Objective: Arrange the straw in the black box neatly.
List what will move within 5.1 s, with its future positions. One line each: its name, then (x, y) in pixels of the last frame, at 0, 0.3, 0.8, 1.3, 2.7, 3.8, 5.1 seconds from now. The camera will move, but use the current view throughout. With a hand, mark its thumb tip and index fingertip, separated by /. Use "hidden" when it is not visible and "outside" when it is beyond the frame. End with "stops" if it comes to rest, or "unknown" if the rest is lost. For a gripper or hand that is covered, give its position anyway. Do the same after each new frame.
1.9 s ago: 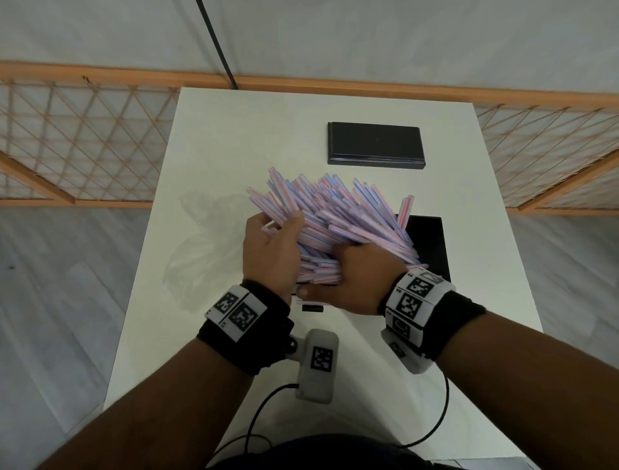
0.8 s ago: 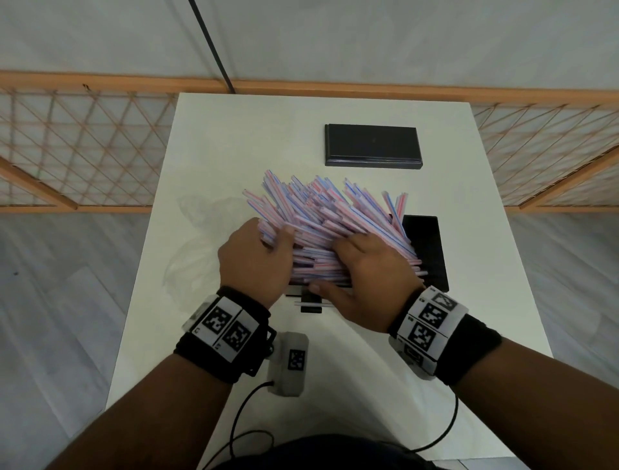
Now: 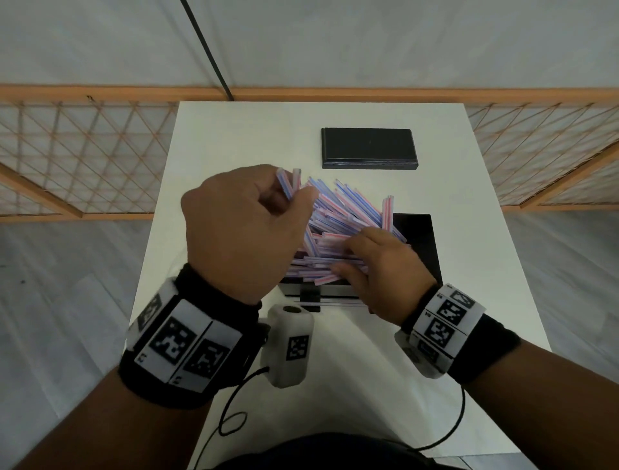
bunch of pink and blue striped straws: (337, 225) (345, 231) (341, 227) (319, 225) (320, 222) (323, 215) (323, 221)
left hand: (311, 179)/(292, 203) (338, 153)/(321, 168) (338, 138)/(298, 97) (222, 176)/(243, 177) (275, 201)/(264, 215) (271, 205)/(287, 217) (288, 205)/(281, 215)
right hand: (337, 264)/(347, 258) (347, 239)/(371, 214) (344, 223)/(368, 243) (318, 270)/(345, 256) (311, 283)/(335, 278) (295, 273)/(327, 262) (312, 278)/(354, 282)

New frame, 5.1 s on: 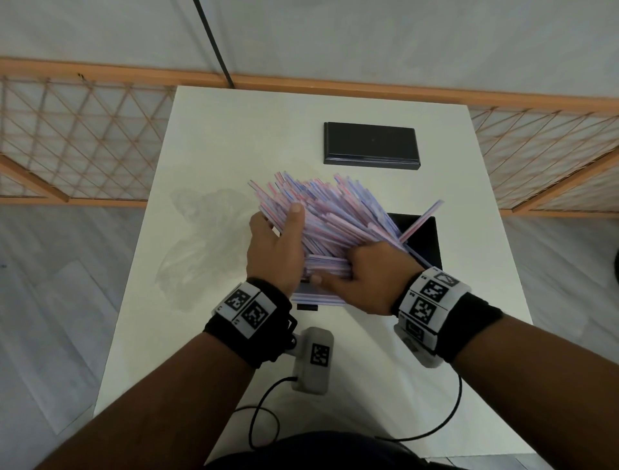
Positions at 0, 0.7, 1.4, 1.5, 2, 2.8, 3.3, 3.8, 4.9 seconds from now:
bunch of pink and blue striped straws: (327, 219) (327, 219) (323, 209) (329, 212) (327, 221) (329, 216) (339, 231) stops
left hand: (292, 201)/(283, 211) (296, 197)/(283, 207) (269, 200)/(281, 216) (279, 198)/(275, 210) (264, 181)/(277, 199) (298, 203)/(251, 203) (307, 211)/(261, 207) (304, 212)/(279, 216) (300, 211)/(282, 217)
right hand: (314, 277)/(356, 282) (292, 278)/(315, 268) (287, 274)/(318, 262) (289, 277)/(324, 260) (301, 281)/(330, 274) (295, 279)/(306, 249) (412, 299)/(450, 326) (408, 229)/(418, 236) (419, 196)/(430, 208)

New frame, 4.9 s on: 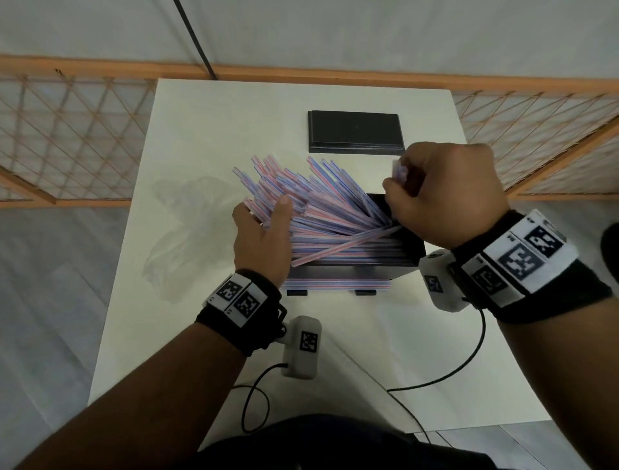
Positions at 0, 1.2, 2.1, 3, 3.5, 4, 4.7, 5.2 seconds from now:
bunch of pink and blue striped straws: (319, 215) (317, 217) (317, 217) (317, 217) (327, 212) (310, 210) (309, 207) (308, 213)
left hand: (281, 195)/(265, 202) (263, 274)/(267, 269) (287, 277)/(293, 293) (298, 284)/(304, 287) (328, 211)/(325, 180) (264, 190)/(245, 179) (271, 180)/(265, 192) (258, 184)/(256, 204)
right hand: (395, 173)/(406, 184) (375, 317)/(392, 313) (379, 308)/(377, 299) (330, 313)/(339, 292) (325, 259)/(342, 266) (311, 255)/(340, 240) (283, 248)/(305, 229) (308, 246)/(327, 224)

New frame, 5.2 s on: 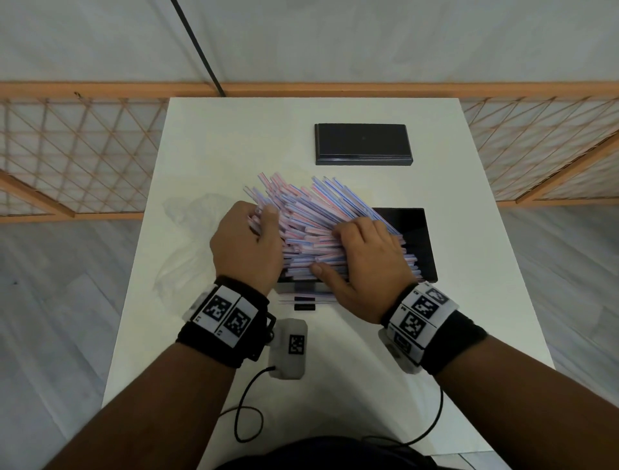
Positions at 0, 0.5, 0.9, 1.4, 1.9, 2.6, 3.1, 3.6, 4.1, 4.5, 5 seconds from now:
bunch of pink and blue striped straws: (315, 227) (315, 226) (318, 225) (320, 224) (323, 225) (332, 226) (319, 231) (318, 227) (319, 223) (311, 230) (318, 233)
left hand: (264, 201)/(262, 221) (276, 169)/(268, 196) (283, 150)/(273, 176) (291, 131)/(277, 159) (257, 76)/(260, 142) (309, 183)/(301, 152) (251, 182)/(255, 192) (293, 194)/(280, 198) (305, 194)/(293, 178) (275, 175)/(234, 175) (281, 173)/(256, 169)
right hand: (314, 263)/(334, 239) (314, 262)/(337, 220) (303, 252)/(325, 230) (302, 256)/(326, 233) (324, 255)/(361, 247) (330, 248)/(353, 248) (321, 283)/(344, 243) (298, 272)/(326, 254) (302, 268)/(325, 248) (306, 271)/(335, 254) (325, 260)/(353, 199)

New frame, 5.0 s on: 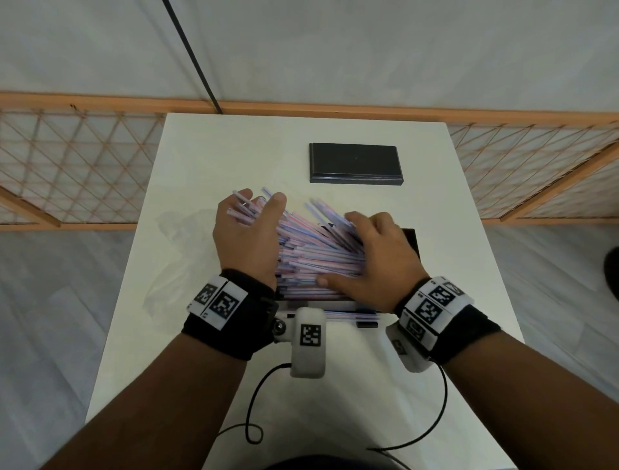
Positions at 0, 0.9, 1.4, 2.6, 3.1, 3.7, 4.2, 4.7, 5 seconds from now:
bunch of pink and blue striped straws: (311, 250) (293, 247) (300, 249) (306, 252) (303, 248) (272, 224) (272, 224) (308, 260) (295, 251)
left hand: (278, 193)/(254, 189) (249, 209)/(247, 207) (260, 190)/(241, 197) (261, 194)/(211, 194) (332, 224)/(331, 210) (340, 232)/(348, 222) (343, 223)/(351, 219) (284, 167)/(259, 159) (246, 188)/(247, 201)
right hand: (320, 279)/(347, 219) (299, 258)/(304, 249) (326, 264)/(330, 236) (331, 269)/(356, 258) (333, 269)/(341, 244) (329, 269)/(330, 255) (331, 274)/(340, 266) (323, 262)/(340, 256) (306, 290)/(322, 246)

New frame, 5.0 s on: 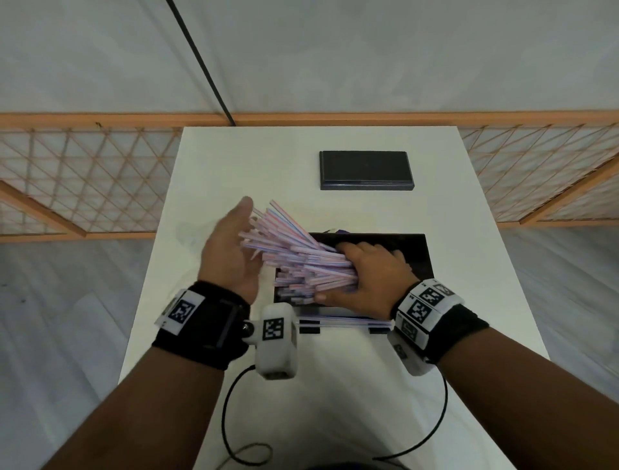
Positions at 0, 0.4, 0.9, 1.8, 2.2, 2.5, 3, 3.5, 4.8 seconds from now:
bunch of pink and blue striped straws: (306, 258) (313, 260) (312, 261) (314, 256) (313, 263) (309, 263) (312, 262) (323, 262) (326, 255)
left hand: (258, 198)/(258, 210) (317, 223)/(299, 223) (258, 204)/(259, 209) (289, 208)/(276, 202) (280, 207)/(267, 209) (274, 218)/(267, 217) (273, 199)/(256, 205) (254, 215)/(269, 218) (293, 231)/(268, 241)
right hand: (317, 296)/(332, 253) (314, 284)/(329, 249) (323, 285)/(346, 250) (318, 277)/(336, 247) (314, 291)/(334, 258) (307, 292)/(328, 264) (309, 293)/(333, 247) (329, 297)/(354, 290) (301, 303)/(315, 281)

